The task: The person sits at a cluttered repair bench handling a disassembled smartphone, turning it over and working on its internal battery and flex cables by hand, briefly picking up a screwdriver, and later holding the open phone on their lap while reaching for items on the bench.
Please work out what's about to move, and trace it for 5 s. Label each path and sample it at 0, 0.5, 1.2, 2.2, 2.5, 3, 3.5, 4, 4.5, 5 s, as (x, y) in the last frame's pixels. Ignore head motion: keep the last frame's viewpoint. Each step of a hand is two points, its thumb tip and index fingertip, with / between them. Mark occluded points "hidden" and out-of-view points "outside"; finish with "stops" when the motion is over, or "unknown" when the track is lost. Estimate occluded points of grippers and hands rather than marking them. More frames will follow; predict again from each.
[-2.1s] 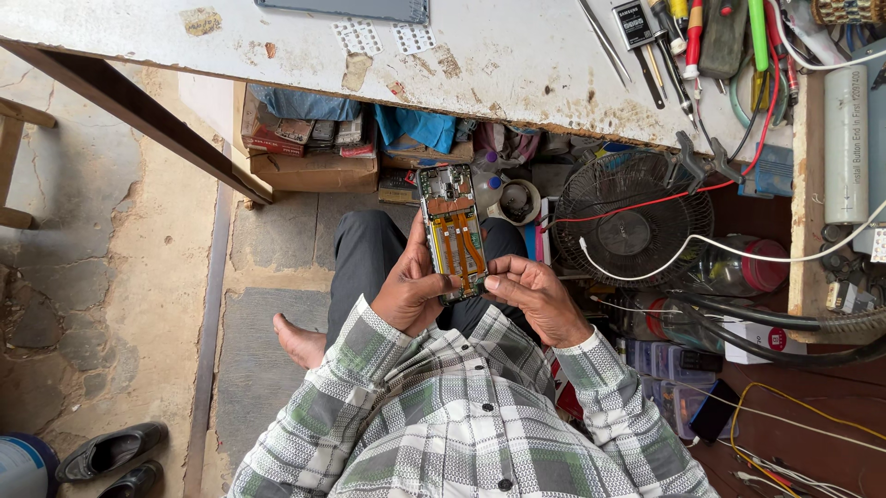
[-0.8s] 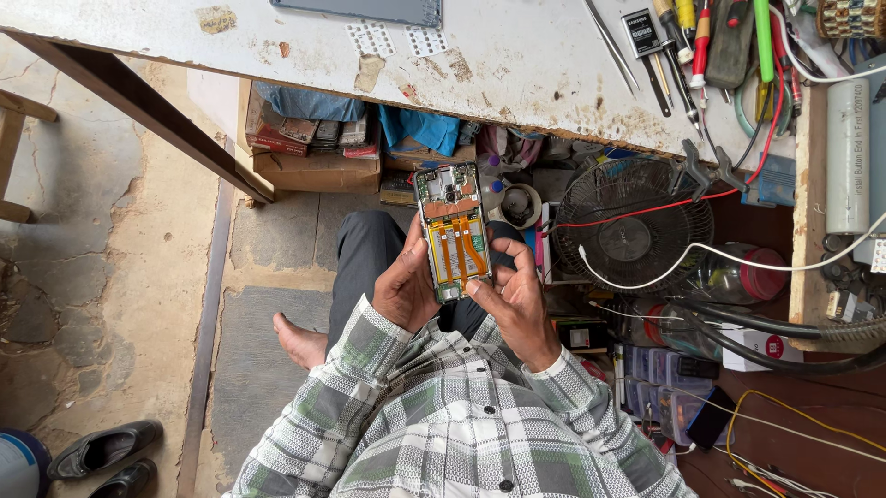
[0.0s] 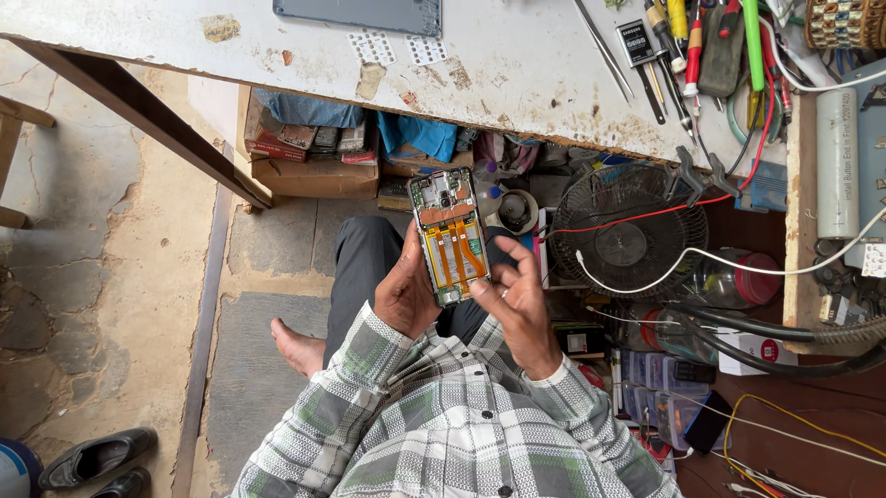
opened smartphone with orange flex cables: (450, 235) (451, 239) (462, 256) (467, 265) stops
left hand: (412, 245)/(435, 202) (447, 260)/(438, 210) (463, 281)/(451, 228) (467, 281)/(460, 235) (471, 284)/(462, 236) (471, 288)/(463, 237) (473, 290)/(465, 238) (473, 293)/(464, 240) (475, 287)/(463, 234) (474, 286)/(461, 234)
right hand: (475, 287)/(496, 240) (482, 284)/(504, 244) (492, 255)/(501, 235) (491, 266)/(497, 254) (496, 271)/(501, 261) (499, 270)/(510, 234) (497, 261)/(513, 228) (496, 261)/(518, 227) (501, 264)/(516, 229) (496, 270)/(500, 252)

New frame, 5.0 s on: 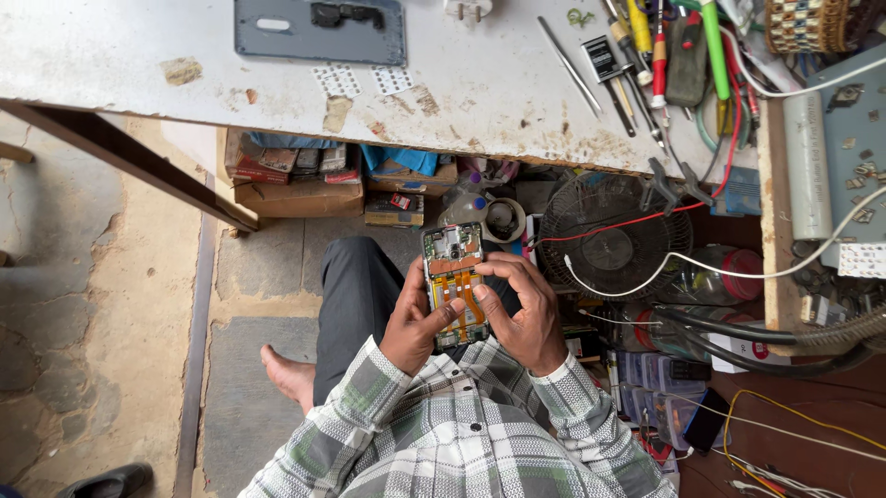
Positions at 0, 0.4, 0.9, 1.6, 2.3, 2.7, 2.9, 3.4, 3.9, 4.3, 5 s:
opened smartphone with orange flex cables: (455, 285) (451, 274) (463, 272) (455, 266) (418, 256) (403, 261) (397, 263) (386, 262) (385, 261) (385, 268) (392, 269)
white charging cable: (820, 253) (820, 253) (820, 253) (820, 253) (820, 253) (820, 253) outside outside outside outside outside
left hand: (459, 304)/(445, 252) (458, 299)/(438, 253) (460, 264)/(457, 221) (458, 261)/(456, 220) (445, 296)/(413, 235) (435, 300)/(398, 235) (430, 298)/(392, 236) (418, 296)/(380, 238) (419, 294)/(380, 234) (418, 310)/(387, 246) (425, 312)/(393, 248)
right hand: (481, 288)/(484, 270) (476, 314)/(492, 277) (520, 306)/(503, 277) (512, 307)/(501, 274) (530, 284)/(518, 275) (746, 93)/(756, 70) (739, 51)/(738, 37) (744, 42)/(749, 38) (809, 6)/(792, 20) (765, 69)/(761, 70) (736, 73)/(740, 65)

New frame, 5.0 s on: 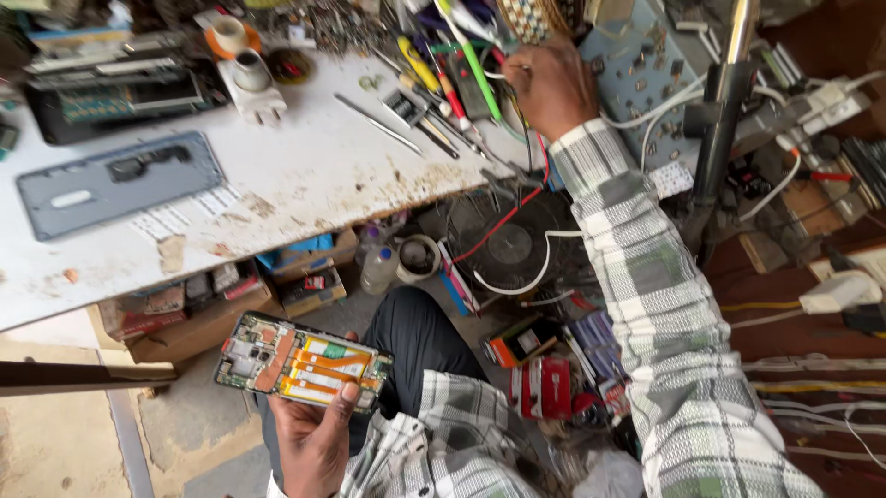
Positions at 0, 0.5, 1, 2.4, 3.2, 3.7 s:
white charging cable: (662, 108) (672, 87) (670, 65) (658, 107) stops
white glue tube: (471, 22) (471, 22) (471, 22) (471, 22) outside (438, 8)
left hand: (351, 386)/(295, 340) (352, 378)/(296, 336) (350, 375)/(292, 334) (351, 370)/(297, 334) (342, 370)/(283, 335) (341, 370)/(280, 334)
right hand: (517, 74)/(515, 67) outside outside (522, 91)/(520, 99) (438, 16)/(442, 1) (452, 26)/outside

